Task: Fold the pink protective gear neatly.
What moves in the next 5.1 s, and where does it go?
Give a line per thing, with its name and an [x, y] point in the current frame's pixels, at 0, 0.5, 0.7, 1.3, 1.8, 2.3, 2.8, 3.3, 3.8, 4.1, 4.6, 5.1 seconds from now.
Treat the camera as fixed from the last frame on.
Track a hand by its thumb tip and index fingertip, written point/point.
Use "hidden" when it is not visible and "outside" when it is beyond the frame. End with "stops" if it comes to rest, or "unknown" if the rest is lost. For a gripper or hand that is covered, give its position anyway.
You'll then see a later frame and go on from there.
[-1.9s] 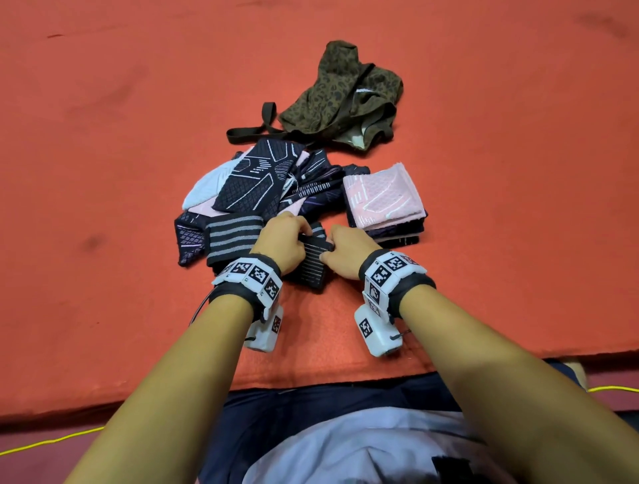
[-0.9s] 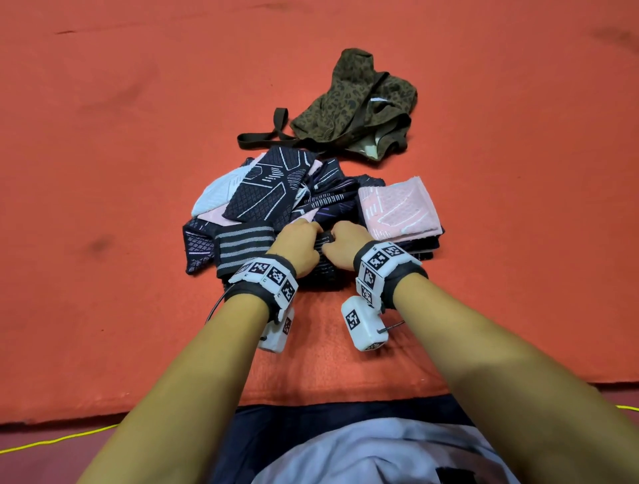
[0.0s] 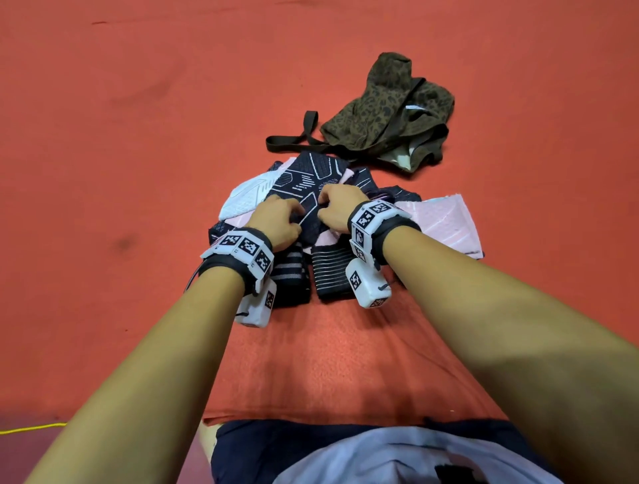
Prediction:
black patterned knee sleeve: [305, 183] [306, 185] [306, 185] [345, 188] [372, 223] [385, 222] [384, 220] [374, 212] [379, 211] [378, 213] [381, 197] [385, 203]
left hand: [293, 225]/[301, 211] [298, 223]/[304, 212] [299, 224]/[304, 214] [353, 222]/[339, 213] [339, 235]/[339, 205] [349, 229]/[350, 190] [348, 228]/[349, 203] [346, 214]/[351, 189] [347, 203]/[356, 191] [347, 202]/[354, 195] [357, 170]/[361, 169] [361, 183]/[360, 183]
right hand: [323, 212]/[320, 204] [328, 206]/[321, 190] [328, 204]/[317, 197] [356, 204]/[350, 209] [397, 257]/[383, 255] [411, 239]/[413, 243] [416, 238]/[414, 213] [411, 218]/[403, 192] [414, 205]/[404, 186] [410, 199]/[403, 188] [419, 172]/[413, 165] [411, 179]/[420, 174]

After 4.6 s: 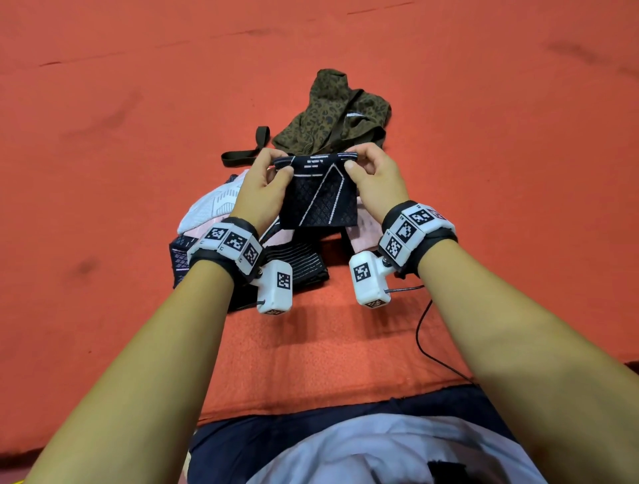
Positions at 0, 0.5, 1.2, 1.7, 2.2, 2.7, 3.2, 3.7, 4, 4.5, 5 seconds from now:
black patterned knee sleeve: [318, 190] [327, 196] [373, 205] [365, 212] [383, 205] stops
white patterned knee sleeve: [215, 204] [215, 204] [215, 204] [215, 204] [238, 185] [226, 193] [235, 176] [318, 208] [338, 251] [360, 293] [361, 298]
left hand: [291, 166]/[294, 164] [301, 179]/[301, 180] [364, 218]/[355, 201] [335, 214]/[336, 203] [241, 206]/[240, 198] [219, 217]/[223, 204] [229, 183]/[227, 186] [306, 226]/[309, 225] [336, 285]/[338, 284] [354, 310]/[354, 311] [356, 302]/[354, 299]
right hand: [348, 164]/[342, 158] [344, 172]/[354, 167] [404, 202]/[394, 184] [381, 194]/[376, 178] [271, 196]/[267, 189] [250, 202]/[245, 194] [259, 174]/[249, 173] [339, 219]/[331, 220] [366, 273]/[355, 274] [397, 301]/[376, 293] [388, 280]/[389, 270]

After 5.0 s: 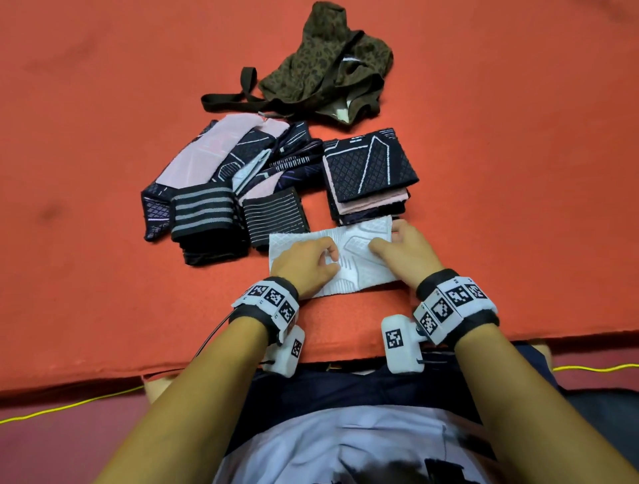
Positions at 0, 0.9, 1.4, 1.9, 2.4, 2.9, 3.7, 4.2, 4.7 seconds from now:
white patterned knee sleeve: [340, 257] [309, 263] [303, 264] [319, 266] [321, 271] [320, 273] [379, 255] [369, 256] [368, 256]
left hand: [336, 263]/[335, 260] [296, 254]/[300, 250] [283, 252]/[280, 265] [293, 252]/[294, 261] [297, 258]/[293, 269] [295, 259]/[286, 259] [360, 261]/[359, 241] [364, 280]/[356, 243] [366, 280]/[357, 244]
right hand: [371, 242]/[373, 232] [335, 255]/[335, 251] [328, 249]/[332, 261] [342, 249]/[349, 251] [340, 258]/[348, 249] [337, 268]/[342, 257] [406, 250]/[393, 235] [381, 256]/[378, 241] [382, 262]/[375, 247]

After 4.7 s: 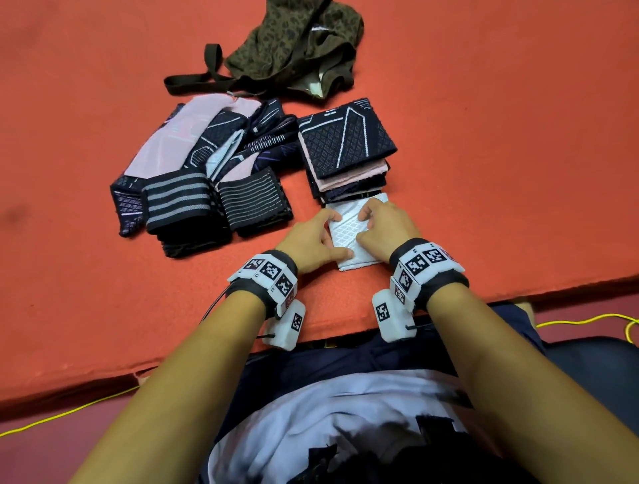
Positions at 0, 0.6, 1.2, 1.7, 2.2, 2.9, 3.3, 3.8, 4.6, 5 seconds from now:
white patterned knee sleeve: [352, 233] [368, 221] stops
pink knee sleeve: [176, 137] [176, 137] [176, 137] [173, 126] [173, 122] [257, 130] [287, 189] [289, 231] [296, 260] [305, 250]
left hand: [352, 257]/[341, 222] [315, 237]/[319, 229] [205, 162]/[209, 161] [182, 172]/[169, 157] [174, 148]/[170, 146] [243, 154]/[237, 161] [272, 222]/[280, 223] [271, 243]/[284, 243] [284, 264]/[281, 243] [280, 249]/[287, 241]
right hand: [367, 237]/[359, 223] [336, 231]/[334, 233] [235, 159]/[237, 160] [201, 142]/[200, 140] [193, 132]/[191, 139] [258, 161]/[256, 159] [290, 224]/[297, 223] [296, 262]/[304, 254] [315, 232]/[305, 222] [334, 214]/[332, 211]

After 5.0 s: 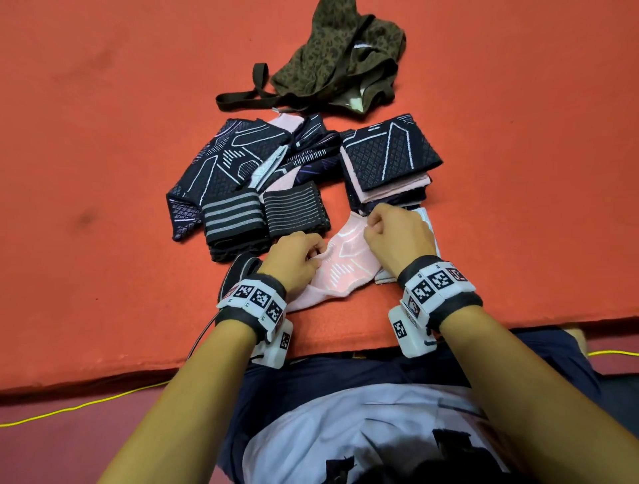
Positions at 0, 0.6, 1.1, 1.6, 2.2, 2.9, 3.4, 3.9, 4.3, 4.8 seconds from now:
pink knee sleeve: [341, 261] [350, 264] [350, 274] [333, 275] [316, 272] [312, 274] [320, 267] [358, 259] [395, 243] [403, 241]
left hand: [317, 259]/[324, 252] [338, 237]/[344, 231] [338, 256]/[342, 264] [317, 258]/[324, 242] [297, 258]/[298, 243] [290, 259]/[292, 242] [297, 250]/[303, 237] [336, 256]/[323, 233] [364, 244]/[348, 218] [360, 243]/[364, 239]
right hand: [372, 228]/[369, 224] [368, 247]/[384, 251] [364, 239]/[359, 257] [343, 256]/[340, 236] [336, 258]/[343, 241] [330, 263]/[337, 241] [343, 255]/[335, 242] [377, 245]/[363, 230] [415, 234]/[410, 219] [380, 247]/[378, 235]

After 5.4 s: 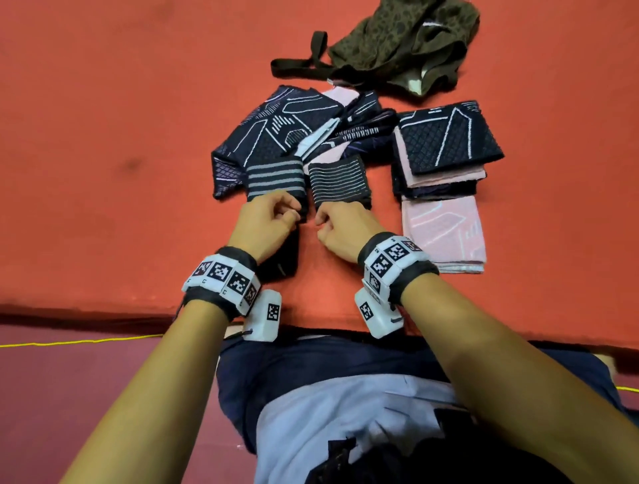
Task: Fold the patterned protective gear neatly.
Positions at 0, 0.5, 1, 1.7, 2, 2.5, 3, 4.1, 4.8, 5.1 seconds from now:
black wrap with wide gray stripes: [280, 256] [255, 253] [265, 250] [259, 188] [257, 130] [265, 165] [274, 182] [292, 192] stops
black patterned knee sleeve: [279, 127] [279, 127] [279, 127] [279, 127] [279, 127] [279, 127] [279, 127] [292, 112] [294, 113] [323, 104]
left hand: [290, 214]/[299, 211] [242, 241]/[244, 232] [261, 232]/[254, 226] [248, 186]/[243, 175] [251, 155]/[244, 134] [253, 189]/[250, 168] [263, 184]/[262, 178] [289, 147]/[282, 142] [283, 129]/[284, 121] [310, 110]/[314, 100]
right hand: [323, 230]/[313, 226] [275, 236]/[286, 224] [280, 240]/[289, 225] [279, 178]/[271, 165] [294, 146]/[275, 122] [285, 169]/[277, 161] [290, 185]/[282, 174] [309, 139]/[305, 127] [311, 105]/[305, 103] [343, 89]/[332, 86]

